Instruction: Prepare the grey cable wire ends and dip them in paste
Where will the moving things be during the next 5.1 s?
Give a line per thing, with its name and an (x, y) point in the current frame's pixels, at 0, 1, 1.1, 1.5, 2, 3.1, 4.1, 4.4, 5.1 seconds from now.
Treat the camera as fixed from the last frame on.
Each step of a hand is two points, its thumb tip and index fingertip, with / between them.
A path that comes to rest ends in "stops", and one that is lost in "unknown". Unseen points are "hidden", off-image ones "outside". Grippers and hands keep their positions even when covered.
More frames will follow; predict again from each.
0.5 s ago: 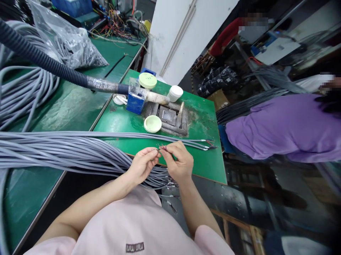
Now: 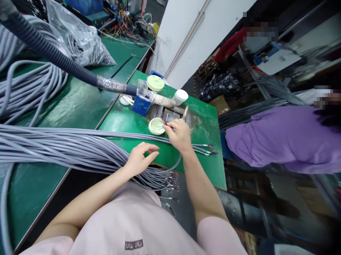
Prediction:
grey cable with stripped wire ends: (177, 163) (180, 153) (181, 151) (180, 150) (179, 150) (173, 155) (171, 184) (166, 187) (162, 182)
left hand: (158, 152)/(158, 150) (151, 153)/(150, 155) (151, 153)/(150, 155) (151, 152)/(150, 155) (151, 152)/(150, 155) (164, 146)/(160, 150) (175, 177)/(173, 179) (170, 181)/(168, 181) (163, 172)/(160, 171)
right hand: (164, 126)/(164, 130) (178, 117)/(178, 120) (178, 117)/(178, 120) (177, 118)/(177, 120) (177, 119)/(177, 121) (169, 156)/(166, 158) (164, 163)/(165, 165) (178, 145)/(180, 154) (160, 159)/(162, 163)

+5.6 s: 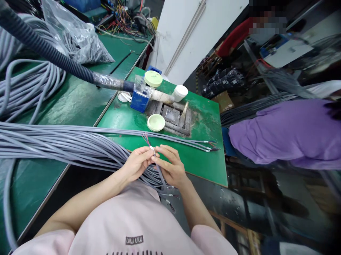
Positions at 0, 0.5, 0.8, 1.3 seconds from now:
grey cable with stripped wire ends: (160, 172) (200, 169) (192, 172) (192, 152)
left hand: (155, 151)/(156, 154) (156, 144)/(158, 138) (169, 143)/(169, 145) (140, 144)/(143, 142)
right hand: (160, 164)/(153, 160) (185, 139)/(179, 135) (177, 142)/(172, 137) (176, 120)/(172, 119)

